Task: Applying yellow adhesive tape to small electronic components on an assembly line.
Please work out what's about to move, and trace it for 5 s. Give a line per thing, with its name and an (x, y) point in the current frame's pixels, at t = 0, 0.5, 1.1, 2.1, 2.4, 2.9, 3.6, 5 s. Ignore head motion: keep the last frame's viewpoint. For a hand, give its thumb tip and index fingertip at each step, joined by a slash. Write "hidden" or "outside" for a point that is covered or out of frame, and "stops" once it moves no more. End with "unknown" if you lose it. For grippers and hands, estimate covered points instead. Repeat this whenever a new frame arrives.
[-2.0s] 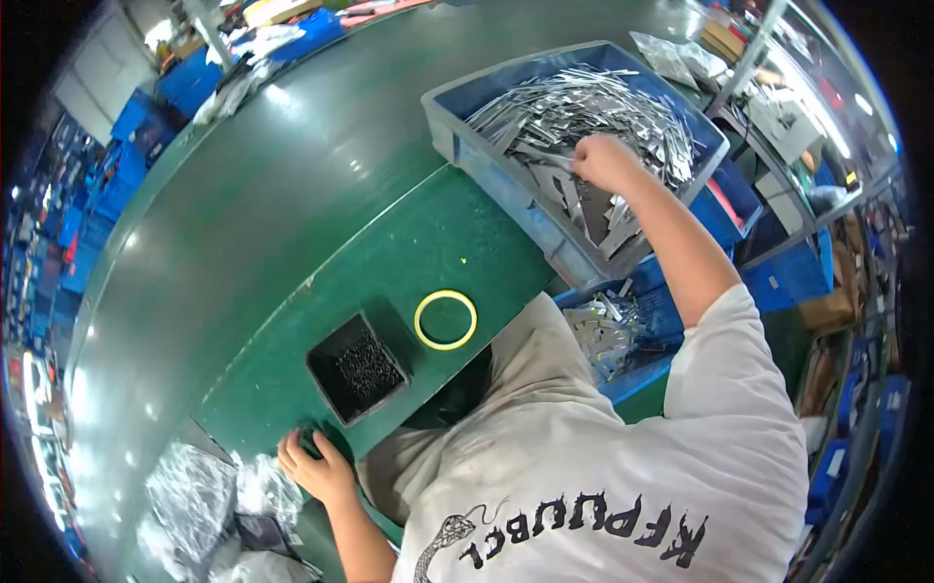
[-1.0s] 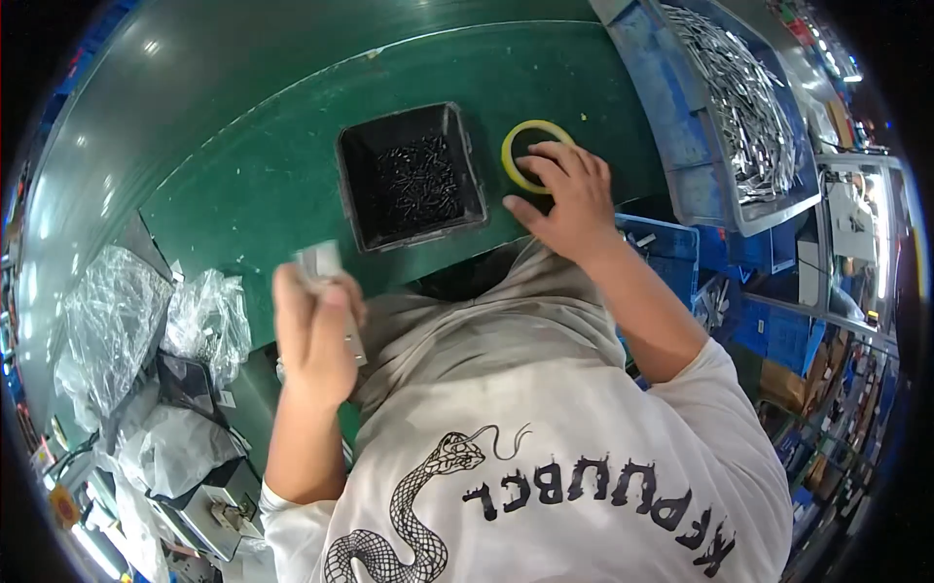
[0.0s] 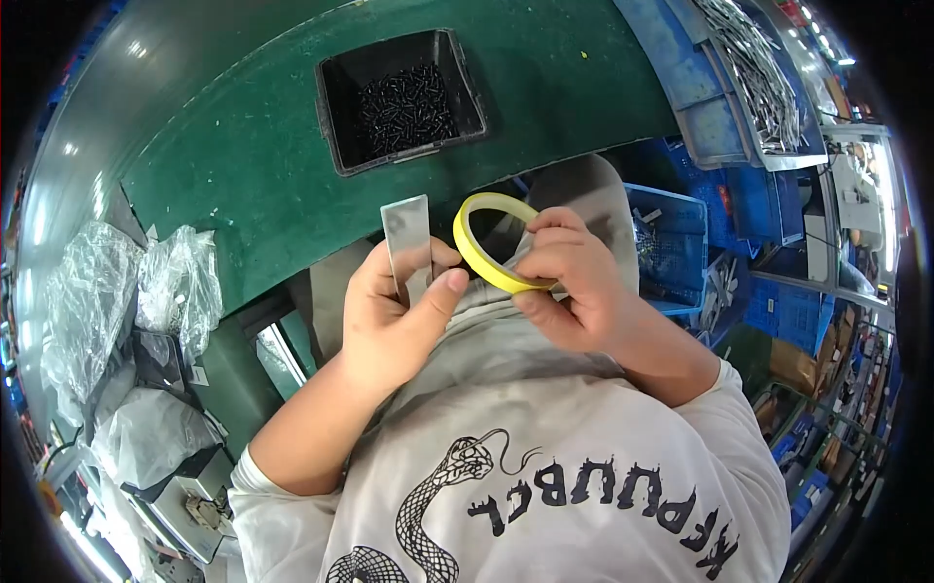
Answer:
yellow tape roll: (504, 242) (499, 241) (494, 234) (497, 232) (497, 230) (493, 240) (498, 268) (513, 283)
flat silver metal strip: (410, 254) (413, 261) (416, 251) (419, 248) (410, 229) (406, 235) (433, 265) (456, 317)
left hand: (458, 278)/(447, 255) (466, 286)/(455, 252) (458, 278)/(453, 262) (459, 266)/(438, 253) (455, 258)/(426, 238) (457, 268)/(425, 241) (461, 297)/(455, 267) (483, 330)/(464, 307)
right hand: (514, 303)/(522, 277) (500, 301)/(507, 284) (495, 298)/(496, 275) (498, 290)/(498, 272) (502, 286)/(503, 268) (500, 300)/(506, 276) (506, 323)/(511, 300) (520, 353)/(537, 330)

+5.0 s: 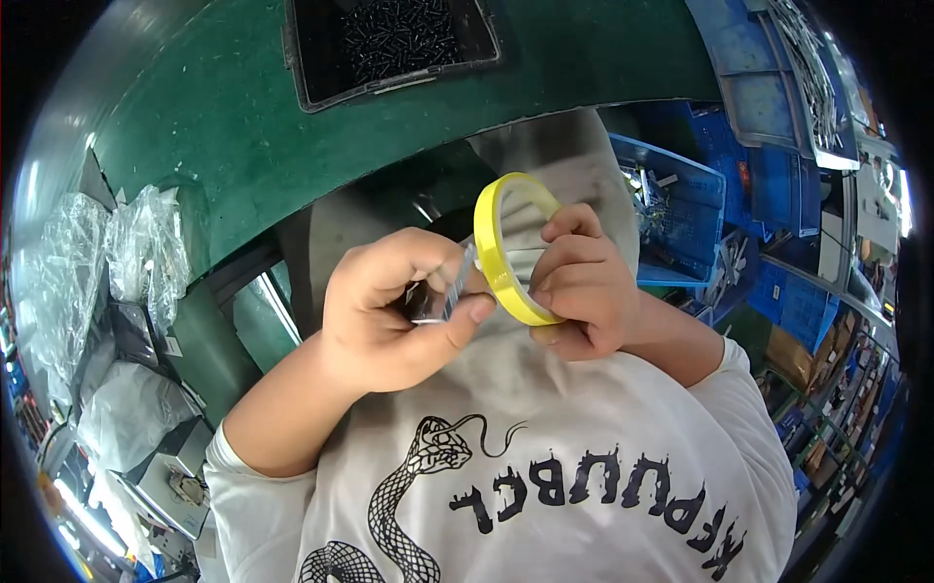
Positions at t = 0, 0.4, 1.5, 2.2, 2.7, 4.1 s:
yellow tape roll: (521, 248) (517, 237) (482, 201) (489, 199) (469, 182) (508, 191)
flat silver metal strip: (450, 289) (456, 308) (380, 227) hidden hidden (395, 241)
left hand: (482, 306)/(460, 279) (478, 309)/(461, 285) (432, 232)/(424, 225) (442, 247)/(434, 239) (427, 233)/(401, 198) (459, 236)/(415, 219)
right hand: (523, 331)/(546, 307) (500, 320)/(517, 296) (468, 277)/(468, 256) (466, 273)/(474, 261) (454, 264)/(462, 249) (493, 254)/(495, 240)

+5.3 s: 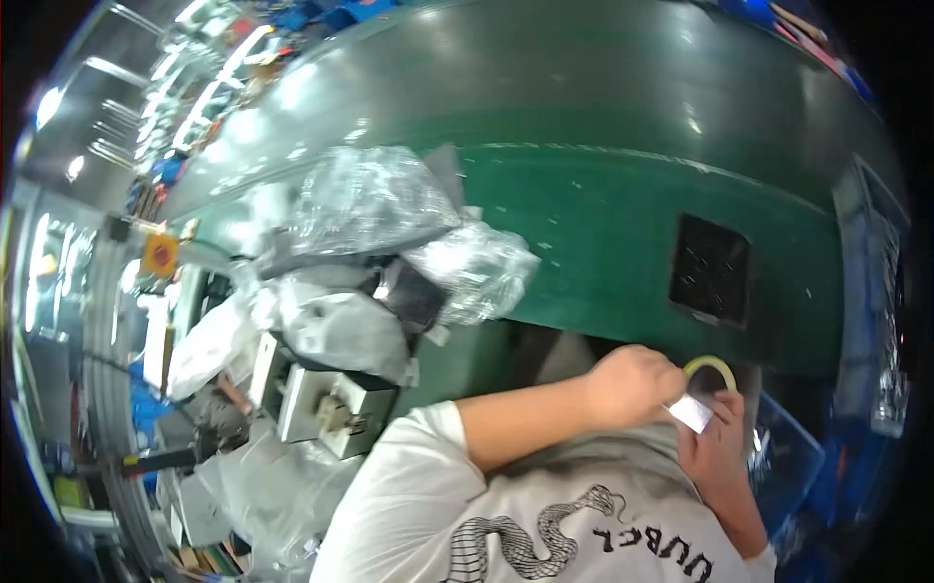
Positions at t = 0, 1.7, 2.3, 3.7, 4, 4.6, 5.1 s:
yellow tape roll: (708, 383) (688, 384) (676, 398) (690, 392) (690, 396) (688, 390) (695, 402)
flat silver metal strip: (687, 412) (656, 383) (658, 404) (661, 384) (664, 380) (667, 380) (653, 377)
left hand: (666, 416)/(666, 393) (645, 389)/(653, 373) (647, 404)/(640, 395) (656, 391)/(662, 377) (654, 391)/(656, 378) (655, 391)/(656, 374) (660, 393)/(663, 372)
right hand: (687, 423)/(688, 407) (657, 418)/(667, 409) (655, 425)/(668, 421) (667, 413)/(675, 412) (667, 416)/(675, 416) (665, 414)/(673, 410) (671, 426)/(682, 421)

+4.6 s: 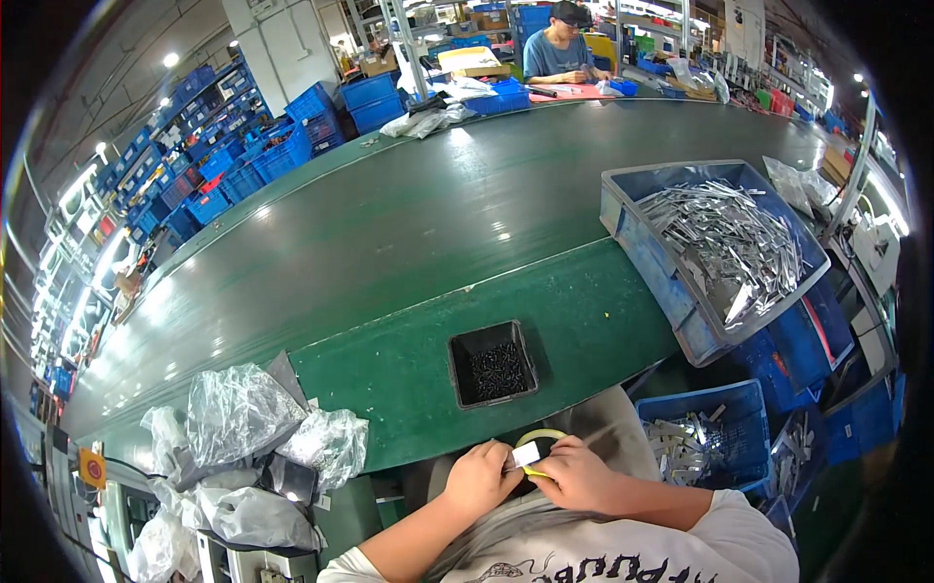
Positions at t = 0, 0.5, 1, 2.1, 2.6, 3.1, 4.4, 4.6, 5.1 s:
flat silver metal strip: (521, 456) (504, 461) (495, 464) (517, 476) (512, 472) (495, 456) (527, 469) (528, 469) (519, 473)
left hand: (517, 470)/(508, 457) (518, 469)/(510, 453) (513, 466)/(495, 430) (520, 477)/(512, 455) (517, 478)/(508, 460) (510, 457)/(504, 441) (527, 472)/(528, 486) (531, 475)/(526, 482) (524, 488)/(520, 463)

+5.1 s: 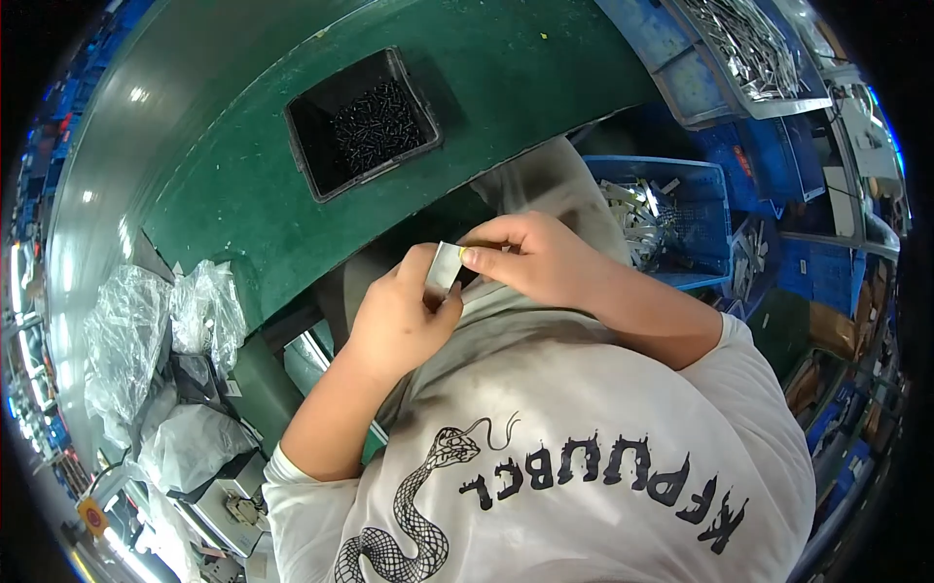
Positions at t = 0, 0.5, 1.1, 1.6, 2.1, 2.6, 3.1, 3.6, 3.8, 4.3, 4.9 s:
yellow tape roll: hidden hidden (494, 252) (504, 221) (507, 215) (505, 215) (516, 214) (523, 212) (526, 211) (524, 141) (511, 110)
flat silver metal strip: (442, 273) (450, 255) (425, 248) (422, 259) (419, 286) (421, 290) (439, 252) (426, 274) (430, 283) (432, 259) (395, 178)
left hand: (454, 294)/(440, 257) (447, 278)/(440, 241) (434, 264)/(432, 215) (417, 259)/(421, 212) (416, 253)/(429, 217) (432, 256)/(430, 227) (437, 252)/(438, 225) (416, 250)/(431, 235) (416, 253)/(430, 241) (421, 184)/(431, 207) (385, 89)/(393, 111)
right hand: (468, 259)/(458, 260) (468, 257)/(469, 263) (485, 267)/(464, 224) (504, 258)/(467, 225) (498, 257)/(458, 223) (496, 257)/(460, 226) (505, 262)/(473, 233) (509, 248)/(476, 219) (510, 248)/(477, 219) (516, 195)/(464, 178) (469, 98)/(435, 93)

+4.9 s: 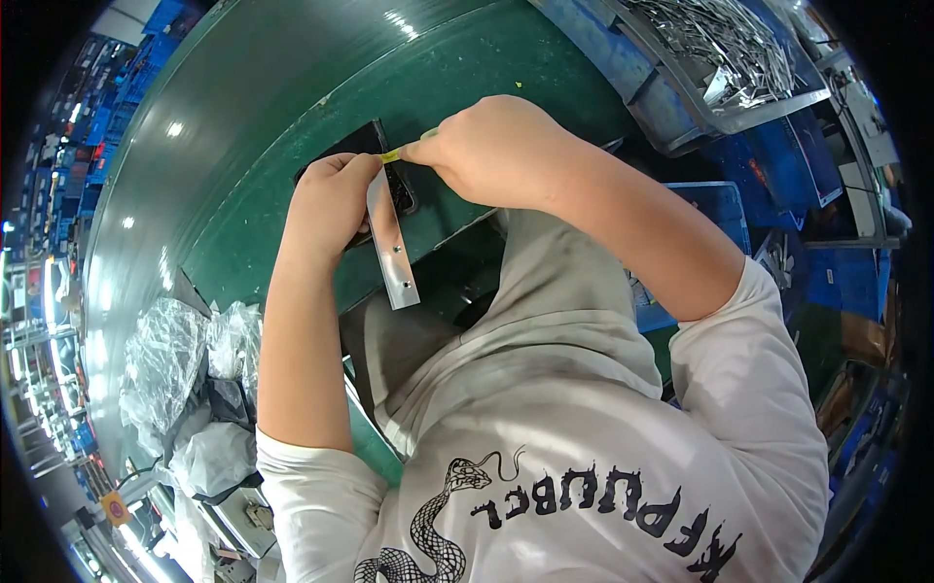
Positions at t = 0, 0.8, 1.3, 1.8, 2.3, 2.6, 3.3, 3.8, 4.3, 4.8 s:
yellow tape roll: (482, 167) (475, 135) (485, 139) stops
flat silver metal strip: (390, 236) (374, 222) (397, 333) hidden hidden hidden hidden hidden hidden hidden
flat silver metal strip: hidden hidden hidden hidden hidden hidden hidden hidden outside (526, 142)
left hand: (373, 158)/(384, 176) (334, 167)/(349, 178) (334, 270)/(384, 293) (507, 347)/(500, 281) (452, 336)/(440, 303) (427, 332)/(419, 305) (442, 236)/(443, 209) (442, 270)/(448, 240) (423, 327)/(424, 299) (441, 347)/(443, 325)
right hand: (447, 159)/(419, 156) (464, 171)/(437, 158) (486, 295)/(469, 254) (638, 279)/(633, 258) (722, 4)/(723, 1) (692, 2)/(694, 4) (675, 3)/(683, 10) outside outside (415, 360)/(404, 343)

